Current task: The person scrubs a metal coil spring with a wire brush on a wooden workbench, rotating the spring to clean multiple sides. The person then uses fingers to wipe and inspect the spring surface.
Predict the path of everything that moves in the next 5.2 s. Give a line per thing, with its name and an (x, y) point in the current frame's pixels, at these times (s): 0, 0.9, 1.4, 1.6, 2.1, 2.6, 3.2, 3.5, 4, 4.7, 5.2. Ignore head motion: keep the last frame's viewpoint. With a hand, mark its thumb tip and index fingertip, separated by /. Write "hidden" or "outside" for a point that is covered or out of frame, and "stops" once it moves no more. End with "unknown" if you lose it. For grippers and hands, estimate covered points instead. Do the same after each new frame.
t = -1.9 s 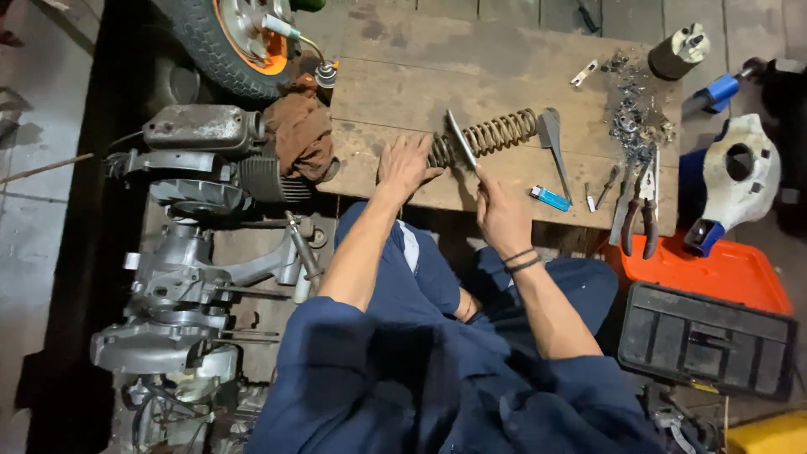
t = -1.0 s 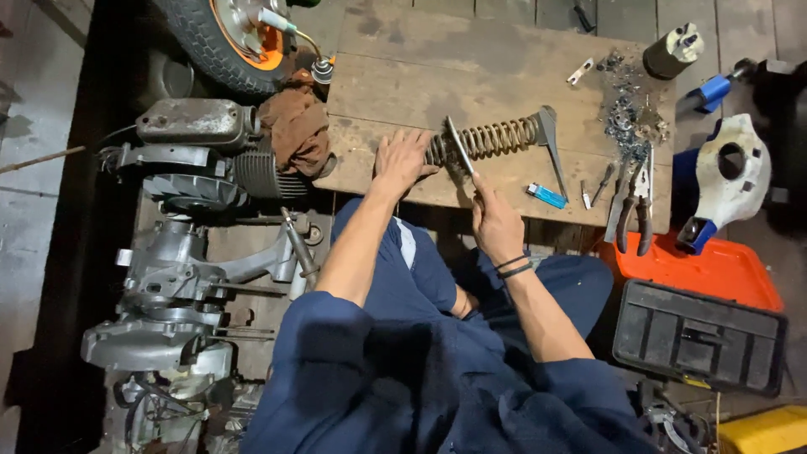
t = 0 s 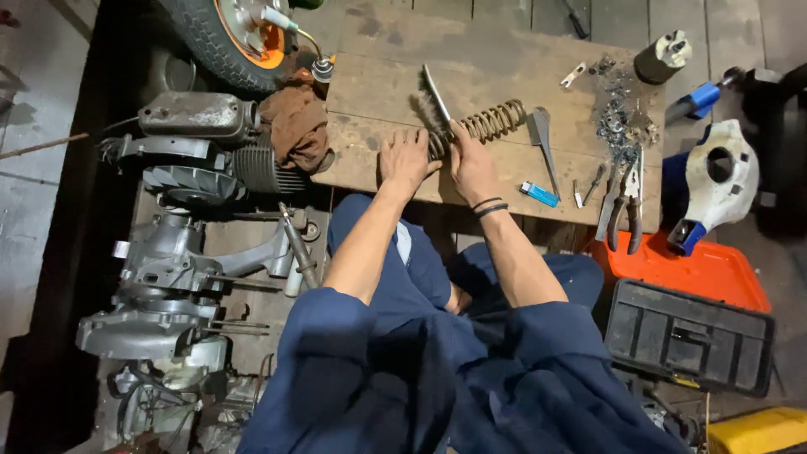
large wire brush with red handle: (448, 119) (473, 146) (473, 168) (475, 138) (480, 172) (474, 168) (476, 173) (469, 115) (479, 148) (454, 105) (476, 129)
right hand: (453, 149)/(451, 123) (474, 179)/(475, 146) (476, 190)/(469, 161) (476, 172)/(471, 141) (484, 199)/(479, 172) (480, 196)/(473, 165) (475, 200)/(473, 168) (469, 152)/(466, 119) (476, 180)/(475, 152) (458, 147)/(454, 110) (471, 171)/(471, 141)

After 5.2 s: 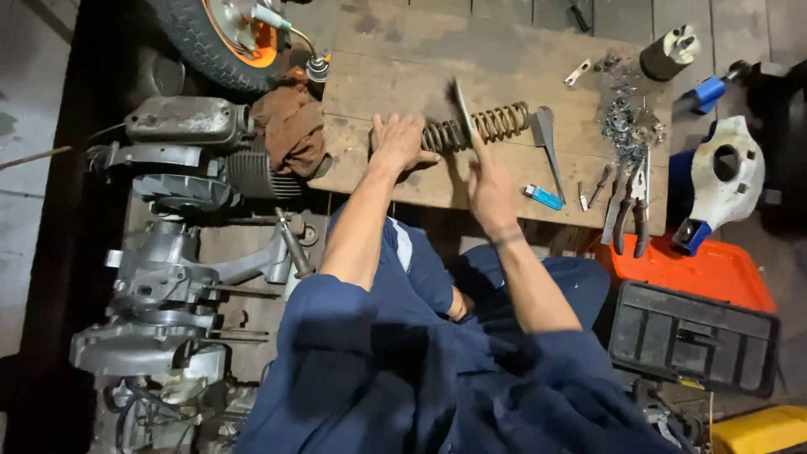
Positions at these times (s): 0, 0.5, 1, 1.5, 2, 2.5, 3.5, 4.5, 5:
metal coil spring: (472, 127) (464, 130) (467, 130) (468, 140) (466, 144) (463, 145) (464, 141) stops
large wire brush with red handle: (473, 131) (471, 173) (478, 191) (528, 152) (535, 148) (530, 164) (444, 125) (462, 181) (457, 169)
left hand: (439, 159)/(418, 133) (441, 160)/(416, 132) (445, 157)/(416, 127) (445, 159)/(433, 123) (444, 161)/(432, 131) (437, 166)/(429, 135) (434, 168)/(417, 140) stops
right hand: (468, 173)/(469, 144) (474, 202)/(471, 170) (484, 218)/(485, 190) (525, 182)/(523, 170) (529, 163)/(536, 159) (536, 185)/(547, 163) (448, 156)/(448, 119) (468, 212)/(464, 180) (464, 203)/(458, 169)

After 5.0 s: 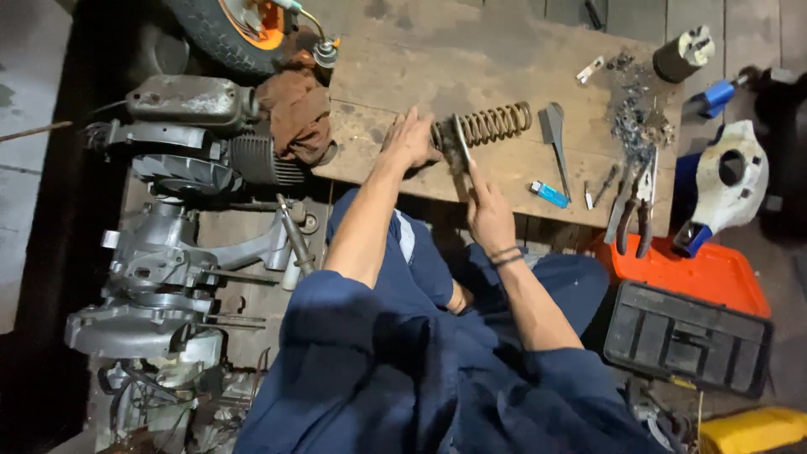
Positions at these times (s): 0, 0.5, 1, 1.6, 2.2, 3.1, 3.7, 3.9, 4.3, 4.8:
metal coil spring: (478, 127) (480, 128) (483, 128) (482, 131) (482, 135) (505, 155) (505, 155) (505, 155) (466, 82) (469, 82)
large wire brush with red handle: (468, 163) (459, 122) (464, 97) (457, 101) (502, 125) (504, 157) (506, 162) (507, 156) (545, 165) (574, 137)
left hand: (443, 160)/(431, 129) (444, 157)/(432, 128) (442, 157)/(434, 126) (443, 157)/(433, 126) (444, 159)/(433, 130) (487, 105)/(480, 102) (492, 122)/(485, 108) (505, 130)/(498, 120) (424, 101)/(417, 65) (416, 108)/(418, 87)
right hand: (473, 198)/(470, 162) (458, 160)/(458, 123) (460, 134)/(463, 94) (460, 140)/(462, 101) (498, 170)/(507, 139) (519, 199)/(537, 182) (526, 201)/(543, 194) (515, 199)/(528, 189) (529, 189)/(545, 183) (545, 155)/(559, 152)

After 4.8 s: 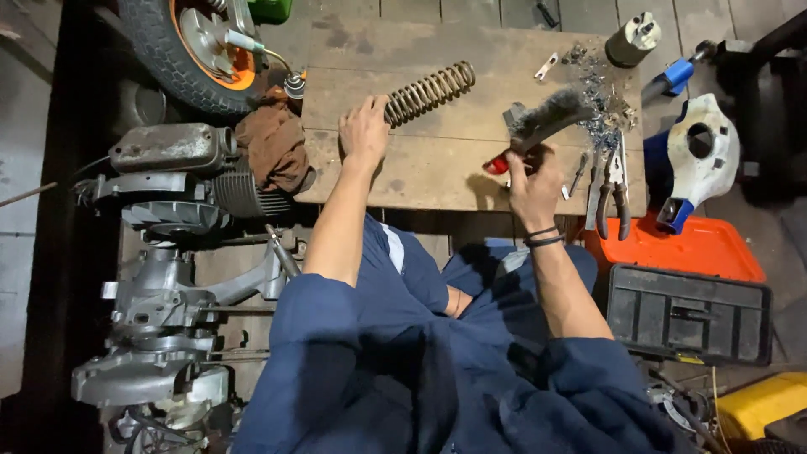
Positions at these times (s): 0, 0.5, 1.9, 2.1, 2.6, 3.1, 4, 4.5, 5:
metal coil spring: (424, 96) (422, 89) (449, 155) stops
large wire brush with red handle: (536, 132) (515, 150) (489, 145) (463, 137) (447, 149) (447, 145) (443, 137) (443, 138) (453, 137)
left hand: (386, 125)/(384, 105) (385, 126)/(385, 103) (419, 175)/(415, 140) (425, 175)/(413, 143) stops
right hand: (512, 153)/(524, 148) (506, 176)/(511, 164) (482, 164)/(495, 153) (470, 163)/(479, 148) (455, 174)/(455, 148) (448, 158)/(448, 132) (440, 138)/(452, 136) (439, 142)/(450, 135) (452, 140)/(457, 126)

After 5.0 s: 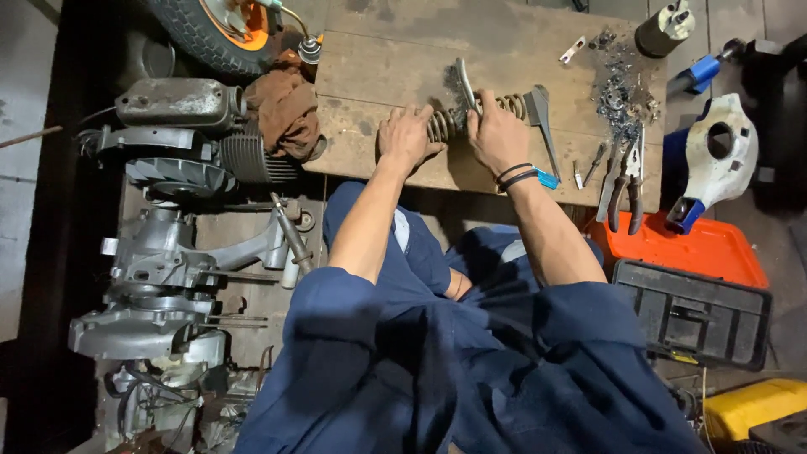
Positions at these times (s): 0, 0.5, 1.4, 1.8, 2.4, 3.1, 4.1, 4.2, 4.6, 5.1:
large wire brush with red handle: (474, 110) (478, 167) (530, 135) (540, 142) stops
small thin metal brush: (595, 163) (595, 163) (595, 163) (595, 163) (588, 130) (460, 147) (465, 149) (472, 108) (465, 100) (461, 151)
right hand: (472, 114)/(478, 100) (487, 172)/(486, 162) (525, 127)/(538, 117) (551, 129)/(560, 130) (571, 133)/(582, 128) (474, 138)/(478, 145) (480, 140)/(484, 152) (480, 122)/(486, 130) (470, 116)/(481, 121) (470, 140)/(480, 150)

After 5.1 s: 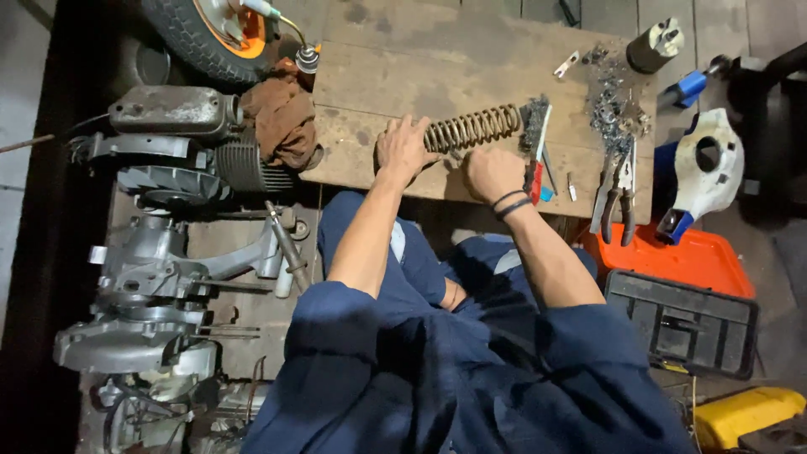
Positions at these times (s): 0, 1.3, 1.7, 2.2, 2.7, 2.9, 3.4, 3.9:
small thin metal brush: (460, 158) (462, 128) (485, 123) (466, 150) (476, 123) (464, 158) (474, 119) (471, 149)
right hand: (468, 146)/(478, 157) (461, 135)/(464, 150) (478, 130)/(478, 137) (471, 143)/(478, 151) (475, 143)/(478, 149) (473, 158)/(479, 166) (473, 137)/(482, 145) (479, 151)/(486, 161)

